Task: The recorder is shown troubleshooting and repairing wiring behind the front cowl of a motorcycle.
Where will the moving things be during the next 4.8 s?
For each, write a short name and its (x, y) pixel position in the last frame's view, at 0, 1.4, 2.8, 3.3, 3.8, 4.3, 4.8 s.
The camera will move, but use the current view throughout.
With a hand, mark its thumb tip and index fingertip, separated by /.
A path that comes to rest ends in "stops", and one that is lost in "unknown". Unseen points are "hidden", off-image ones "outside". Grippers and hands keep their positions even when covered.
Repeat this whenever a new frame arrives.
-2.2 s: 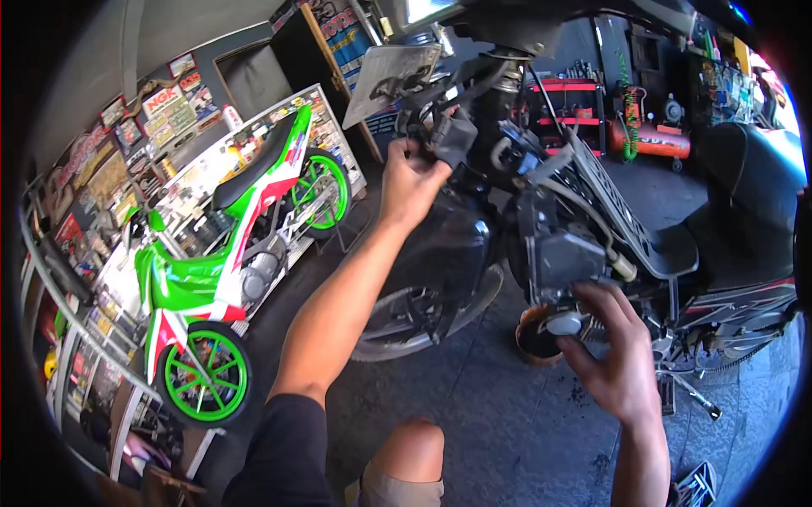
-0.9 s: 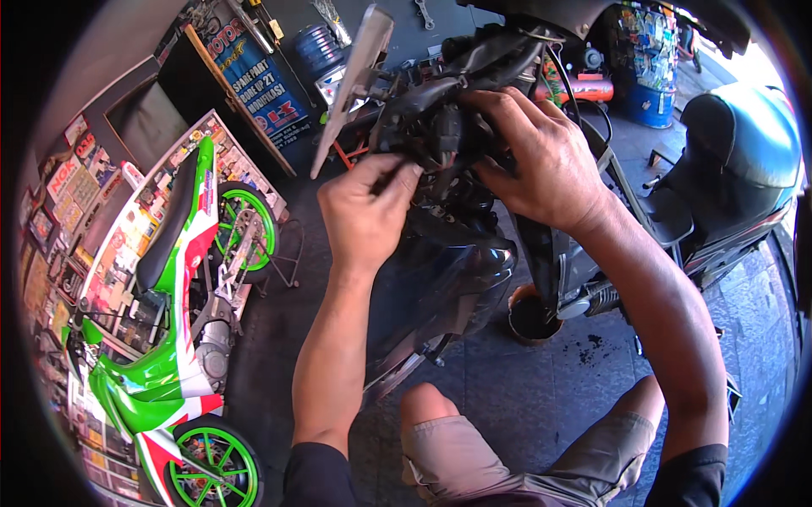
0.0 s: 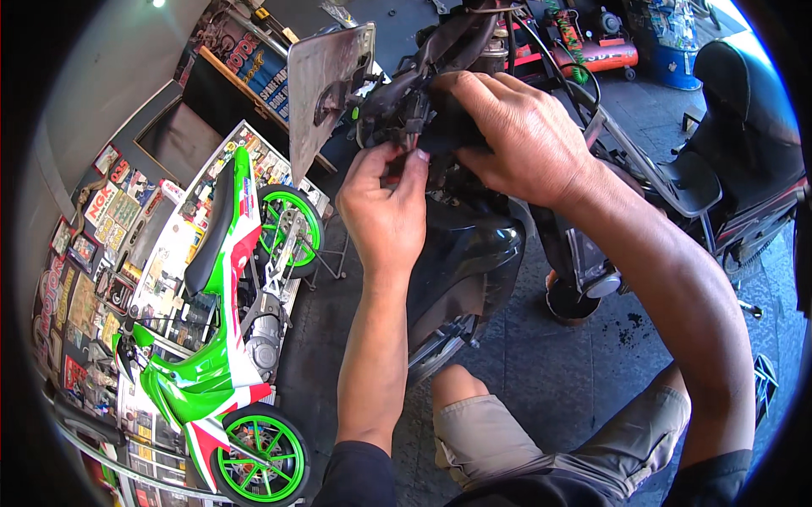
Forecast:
black rubber wiring boot: (444, 127) (433, 114) (434, 129) (434, 125) (431, 124) (436, 120) (435, 117)
bundle of wires with plastic connectors: (411, 147) (413, 159) (406, 176) (412, 170) (416, 171) (419, 169) (422, 162)
left hand: (418, 150)/(409, 154) (426, 171)/(422, 166) (384, 153)/(400, 156) (394, 162)/(408, 160) (393, 163)/(406, 160) (393, 164)/(409, 162) (414, 166)/(420, 160)
right hand: (467, 139)/(454, 89) (469, 121)/(452, 85) (465, 94)/(459, 93) (465, 92)/(488, 77) (464, 100)/(490, 88) (460, 96)/(499, 75) (460, 94)/(503, 84)

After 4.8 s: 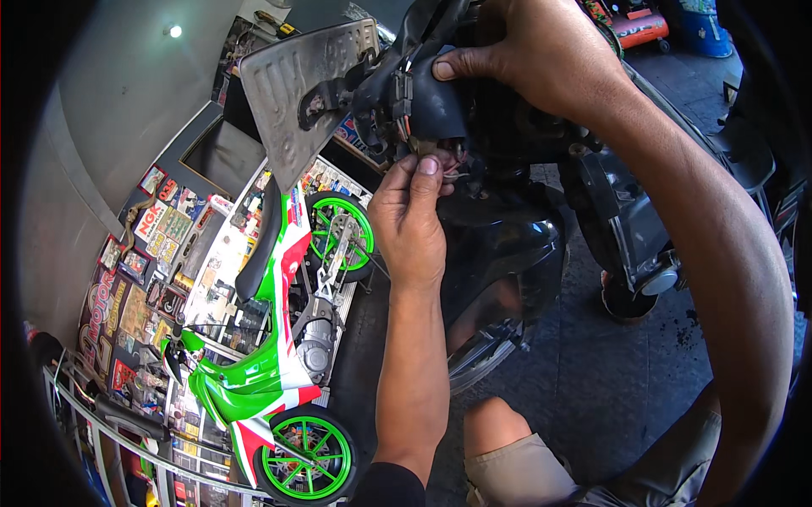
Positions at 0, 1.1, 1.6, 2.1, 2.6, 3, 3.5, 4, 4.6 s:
left hand: (428, 159)/(438, 153) (431, 139)/(449, 148) (480, 149)/(469, 146) (471, 155)/(475, 148) (469, 139)/(465, 150) (454, 147)/(464, 147) (440, 157)/(454, 151) (434, 158)/(454, 155) (449, 164)/(438, 165)
right hand: (457, 71)/(510, 55) (480, 100)/(456, 49) (493, 107)/(470, 57) (495, 102)/(468, 52) (484, 98)/(441, 48) (480, 92)/(452, 51) (470, 102)/(466, 72) (467, 106)/(472, 78) (480, 107)/(474, 78)

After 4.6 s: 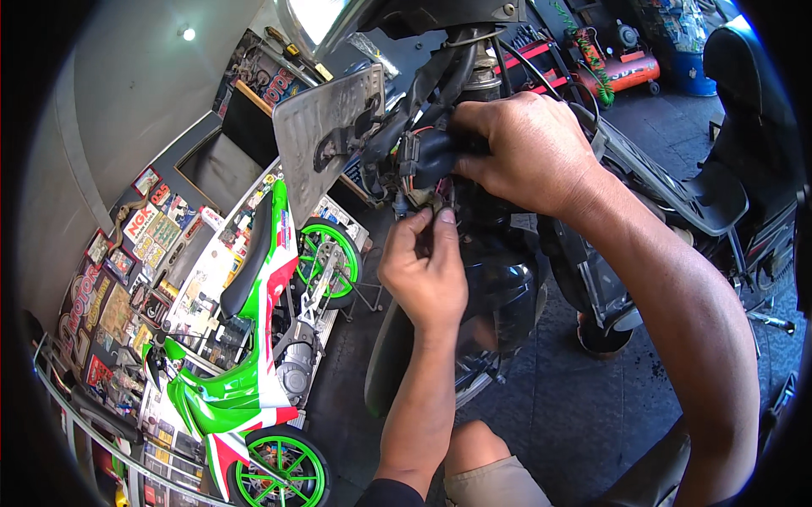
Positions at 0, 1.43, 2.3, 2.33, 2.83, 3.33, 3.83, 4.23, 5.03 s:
left hand: (438, 210)/(429, 209) (417, 204)/(425, 205) (413, 204)/(416, 208) (413, 205)/(415, 208) (414, 203)/(414, 208) (415, 207)/(415, 210) (418, 202)/(420, 203) (429, 208)/(420, 208) (440, 206)/(418, 197)

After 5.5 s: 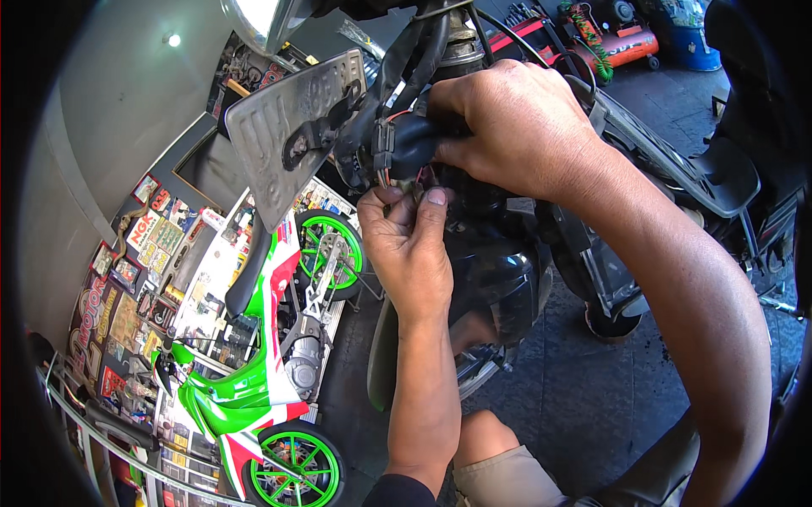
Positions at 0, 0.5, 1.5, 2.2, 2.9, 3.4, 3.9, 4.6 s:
bundle of wires with plastic connectors: (416, 186) (418, 185) (426, 183) (427, 185) (440, 186) (439, 189) (430, 193) (428, 188)
left hand: (432, 190)/(401, 184) (435, 198)/(407, 197) (473, 209)/(438, 192) (469, 172)/(481, 180) (486, 190)/(474, 174) (505, 200)/(481, 178) (451, 237)/(432, 218) (418, 183)/(438, 192)

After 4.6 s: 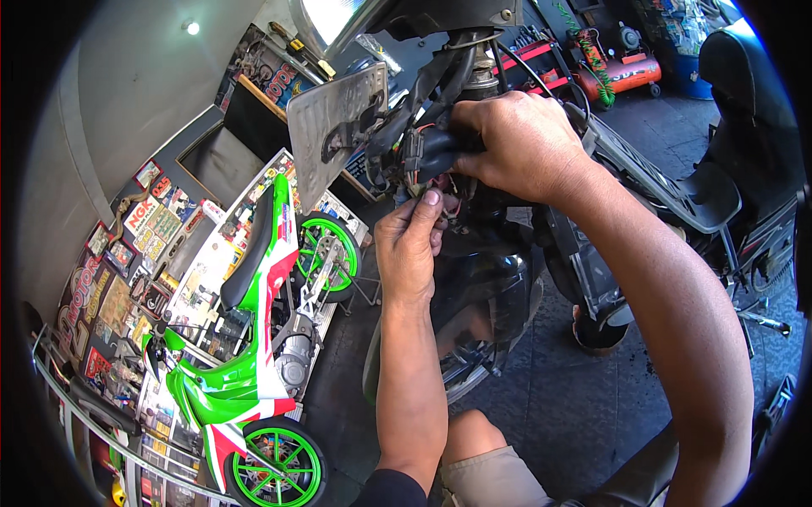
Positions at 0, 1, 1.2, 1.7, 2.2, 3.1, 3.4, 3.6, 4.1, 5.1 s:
black rubber wiring boot: (438, 150) (447, 152) (446, 152) (445, 154) (449, 153) (445, 155) (469, 150) (462, 155) (439, 156) (480, 147)
bundle of wires with plastic connectors: (440, 193) (446, 205) (443, 209) (442, 207) (451, 204) (435, 187) (449, 195) (448, 195) (443, 196) hidden
left hand: (432, 187)/(448, 197) (434, 172)/(443, 192) (431, 172)/(438, 191) (426, 171)/(432, 184) (431, 178)/(440, 193) (449, 183)/(458, 192) (468, 194)/(467, 202) (466, 196)/(460, 201) (478, 203)/(468, 193) (480, 174)/(438, 149)
right hand: (465, 162)/(467, 134) (471, 249)/(477, 210) (449, 240)/(449, 203) (450, 227)/(453, 211) (462, 220)/(466, 207) (468, 177)/(445, 134) (504, 51)/(508, 32) (475, 174)/(478, 137) (461, 194)/(434, 135) (475, 122)/(483, 100)

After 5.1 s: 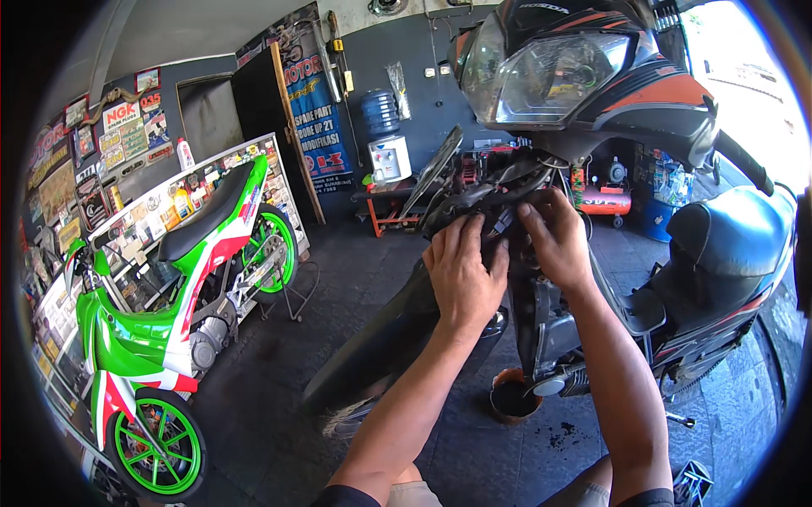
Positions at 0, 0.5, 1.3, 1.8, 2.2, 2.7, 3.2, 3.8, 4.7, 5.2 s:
black rubber wiring boot: (510, 228) (509, 213) (488, 226) (489, 216) stops
bundle of wires with plastic connectors: hidden hidden (481, 257) (481, 257) (481, 257) (469, 250) (463, 246) (464, 246) (467, 244) (474, 242)
left hand: (500, 246)/(480, 216) (497, 225)/(480, 209) (488, 225)/(465, 215) (484, 229)/(460, 213) (491, 214)/(466, 209) (473, 260)/(458, 248) (475, 246)/(460, 248) (478, 247)/(463, 246) (472, 248)/(467, 256) (474, 245)/(475, 254)
right hand: (518, 210)/(524, 197) (507, 193)/(509, 202) (498, 212)/(504, 200) (500, 215)/(502, 189) (493, 227)/(499, 195) (492, 227)/(496, 197) (494, 230)/(499, 198) (495, 230)/(498, 200) (496, 247)/(512, 199) (505, 237)/(512, 211)

